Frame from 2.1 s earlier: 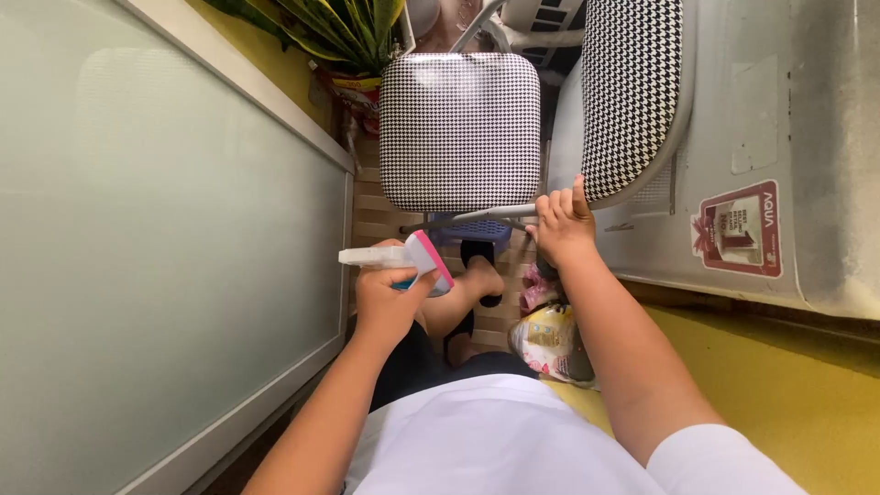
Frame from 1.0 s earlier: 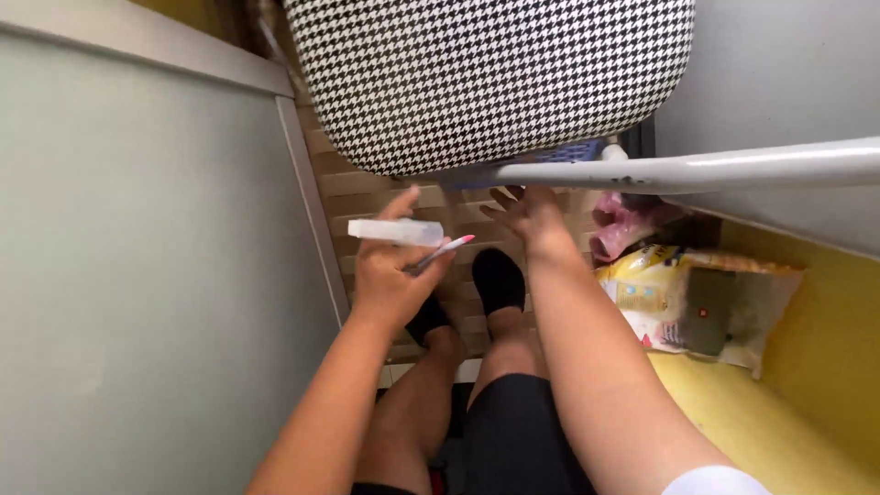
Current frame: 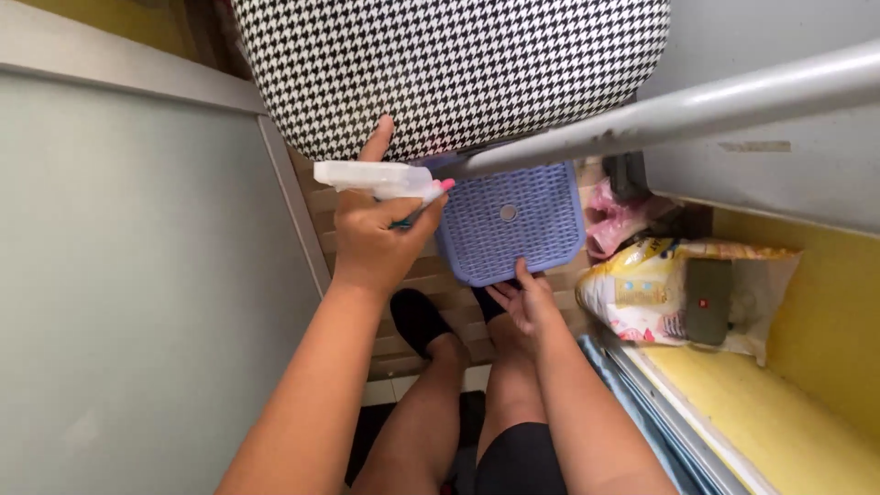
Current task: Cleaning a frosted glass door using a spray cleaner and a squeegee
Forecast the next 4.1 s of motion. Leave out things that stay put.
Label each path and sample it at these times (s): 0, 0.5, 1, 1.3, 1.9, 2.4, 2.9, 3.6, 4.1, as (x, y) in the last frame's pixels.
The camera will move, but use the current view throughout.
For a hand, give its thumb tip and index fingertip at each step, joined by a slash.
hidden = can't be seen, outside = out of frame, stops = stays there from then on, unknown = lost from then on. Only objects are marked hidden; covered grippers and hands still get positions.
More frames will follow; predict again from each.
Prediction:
houndstooth folding chair: (454, 69) (454, 69) (454, 69) outside (448, 84) (442, 108) (454, 52) outside outside
purple plastic stool: (509, 220) (510, 262) (502, 312) stops
blue spray bottle: (388, 199) (381, 228) (340, 314) (308, 327) (284, 364) (276, 348) (240, 329) (300, 281) (304, 269)
pink and white squeegee: (430, 197) (433, 248) (384, 309) (366, 319) (350, 352) (330, 329) (296, 302) (344, 249) (349, 242)
left hand: (445, 188)/(440, 189) (427, 241)/(428, 236) (397, 320)/(381, 323) (380, 330)/(364, 341) (368, 366)/(350, 376) (353, 354)/(331, 359) (318, 330)/(297, 328) (376, 275)/(347, 273) (370, 267)/(346, 266)
right hand: (518, 251)/(524, 255) (520, 301)/(526, 307) (630, 248)/(686, 233) (823, 73)/(805, 138) (736, 275)/(741, 327) (739, 302)/(720, 355) (815, 217)/(812, 265) outside/(860, 173) (875, 57)/(848, 144)

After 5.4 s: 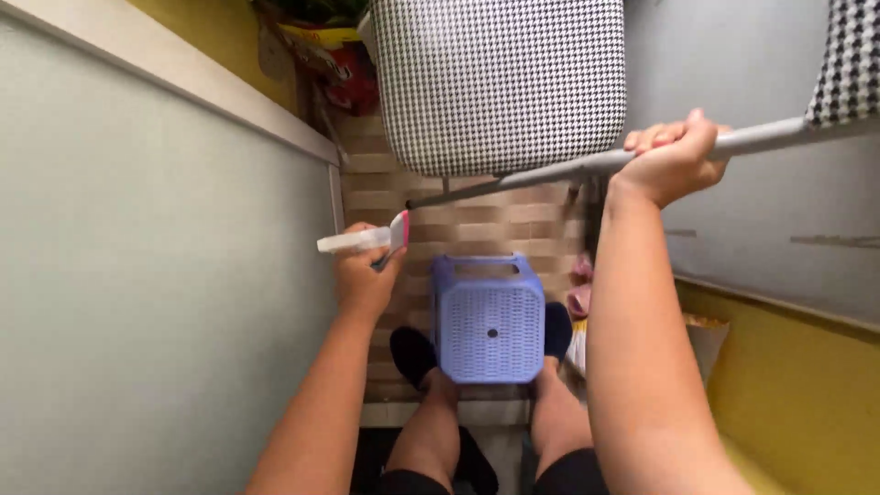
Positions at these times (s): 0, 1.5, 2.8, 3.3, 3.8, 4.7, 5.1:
houndstooth folding chair: (502, 76) (442, 126) stops
purple plastic stool: (490, 325) (437, 384) (476, 379) (503, 376) (460, 387) hidden hidden
blue spray bottle: (366, 249) (321, 453) (379, 441) (381, 420) (351, 393) (390, 405) (402, 405)
pink and white squeegee: (399, 231) (347, 441) (391, 411) (391, 392) (355, 368) (391, 401) (406, 398)
left hand: (407, 253)/(390, 249) (355, 440)/(346, 446) (399, 411)/(401, 417) (399, 395)/(399, 399) (367, 373)/(368, 370) (399, 402)/(395, 404) (406, 401)/(403, 403)
right hand: (696, 110)/(680, 143) (459, 366)/(462, 351) (487, 331)/(466, 344) (488, 344)/(483, 317) (400, 291)/(384, 279) (368, 409)/(331, 420) (383, 408)/(325, 404)

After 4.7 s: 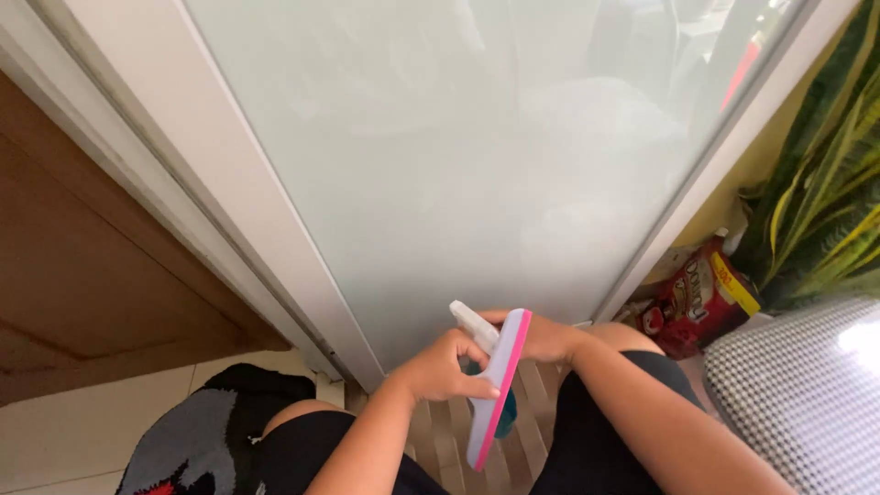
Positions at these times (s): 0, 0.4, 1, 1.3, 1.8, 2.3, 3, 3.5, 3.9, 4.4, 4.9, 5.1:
blue spray bottle: (492, 385) (483, 402) (621, 268) (647, 259) (647, 245) (650, 252) (659, 239) (670, 241) (664, 229) (627, 231) (592, 245) (578, 252)
pink and white squeegee: (496, 385) (501, 402) (403, 298) (408, 279) (384, 276) (376, 277) (356, 259) (341, 256) (349, 259) (355, 258) (363, 260) (366, 261)
left hand: (499, 393)/(491, 391) (500, 402)/(490, 401) (401, 302)/(411, 298) (410, 287)/(412, 294) (389, 286)/(384, 300) (385, 289)/(381, 310) (364, 272)/(358, 295) (349, 267)/(343, 295) (354, 269)/(351, 290) (360, 268)/(357, 287) (367, 271)/(366, 283) (371, 272)/(369, 282)
right hand: (482, 363)/(452, 333) (480, 380)/(469, 325) (643, 229)/(647, 210) (676, 210)/(681, 200) (673, 200)/(681, 185) (684, 217)/(694, 193) (674, 189)/(677, 172) (699, 183)/(704, 170) (690, 181)/(699, 161) (630, 195)/(636, 162) (583, 210)/(587, 177) (572, 216)/(570, 191)

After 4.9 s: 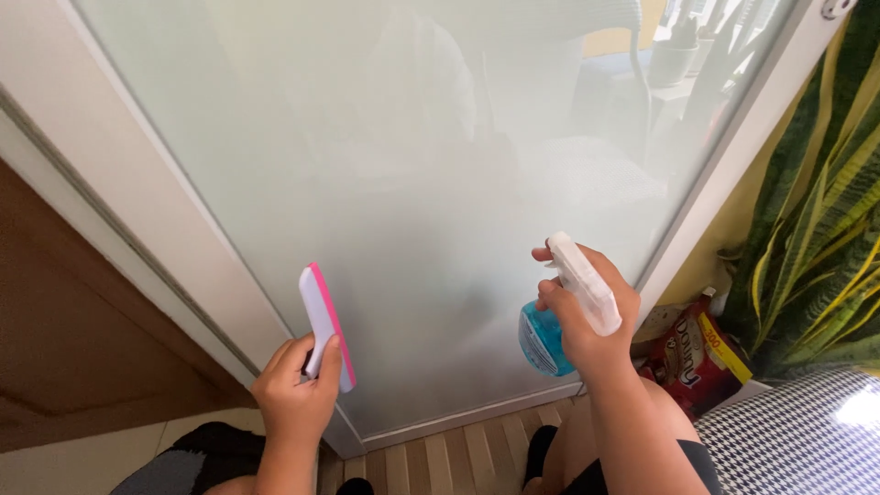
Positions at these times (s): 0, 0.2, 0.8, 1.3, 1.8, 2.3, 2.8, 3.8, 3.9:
blue spray bottle: (555, 323) (541, 331) (488, 349) (431, 356) (387, 360) (398, 381) (668, 337) outside outside
pink and white squeegee: (326, 327) (329, 328) (306, 329) (283, 322) (272, 319) (266, 320) (367, 322) (475, 329) (477, 325)
left hand: (329, 340)/(329, 353) (334, 341)/(332, 352) (311, 340)/(310, 361) (292, 332)/(297, 353) (283, 329)/(283, 335) (278, 329)/(278, 335) (372, 335)/(370, 351) (476, 341)/(473, 348) (479, 340)/(476, 346)
right hand: (547, 284)/(551, 249) (536, 291)/(534, 264) (474, 309)/(469, 289) (403, 304)/(395, 283) (346, 306)/(329, 277) (352, 325)/(337, 297) (719, 255)/(770, 272) outside (740, 317)/(739, 321)

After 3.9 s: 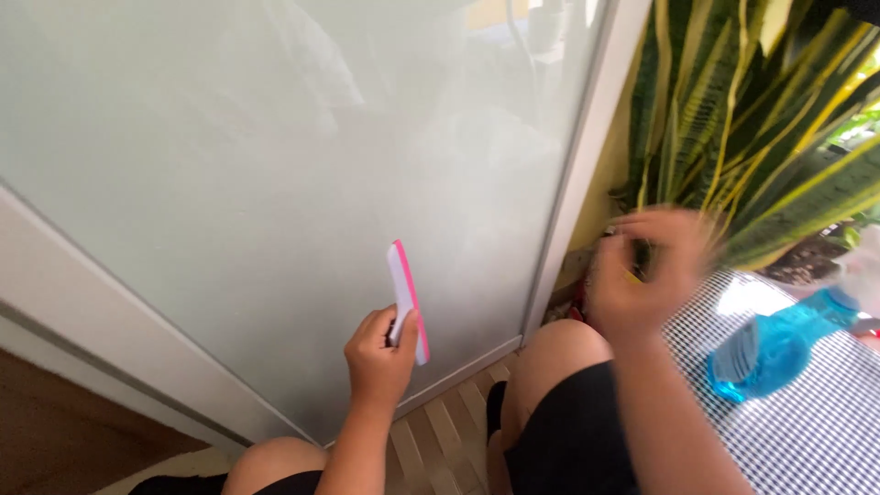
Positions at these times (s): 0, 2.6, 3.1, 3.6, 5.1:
pink and white squeegee: (406, 302) (474, 179) (494, 108) (471, 141) (353, 98)
right hand: (619, 241)/(617, 244) (481, 184)/(484, 203) (500, 112)/(515, 148) (484, 143)/(493, 175) (370, 103)/(377, 149)

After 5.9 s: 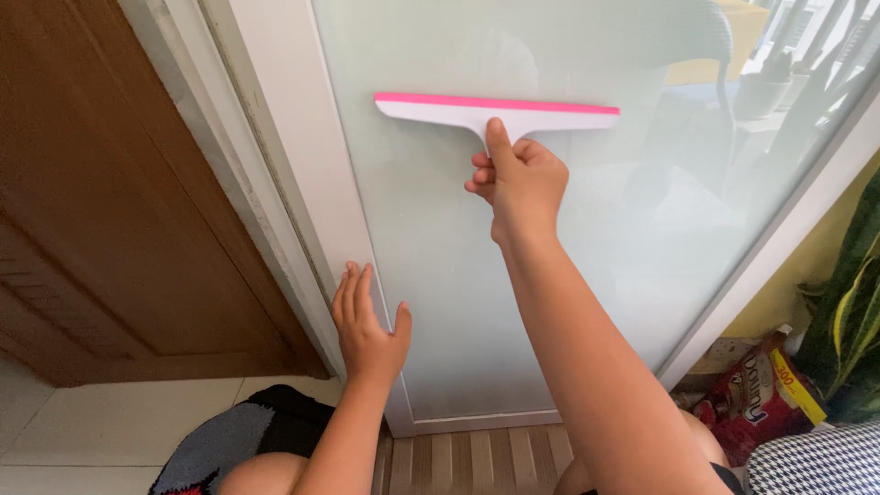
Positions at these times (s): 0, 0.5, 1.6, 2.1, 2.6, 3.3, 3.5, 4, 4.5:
pink and white squeegee: (496, 115) (476, 233) (372, 202) (476, 230) (375, 241) (542, 206) (577, 125) (545, 264) (509, 222)
left hand: (401, 306)/(366, 267) (396, 302)/(365, 268) (381, 299)/(365, 271) (378, 301)/(363, 270) (363, 301)/(349, 269) (371, 299)/(354, 272) stops
right hand: (496, 123)/(493, 158) (474, 240)/(480, 269) (384, 229)/(402, 239) (472, 255)/(494, 273) (389, 264)/(405, 275) (548, 211)/(542, 250) (585, 121)/(598, 172) (555, 268)/(545, 291) (505, 230)/(510, 269)

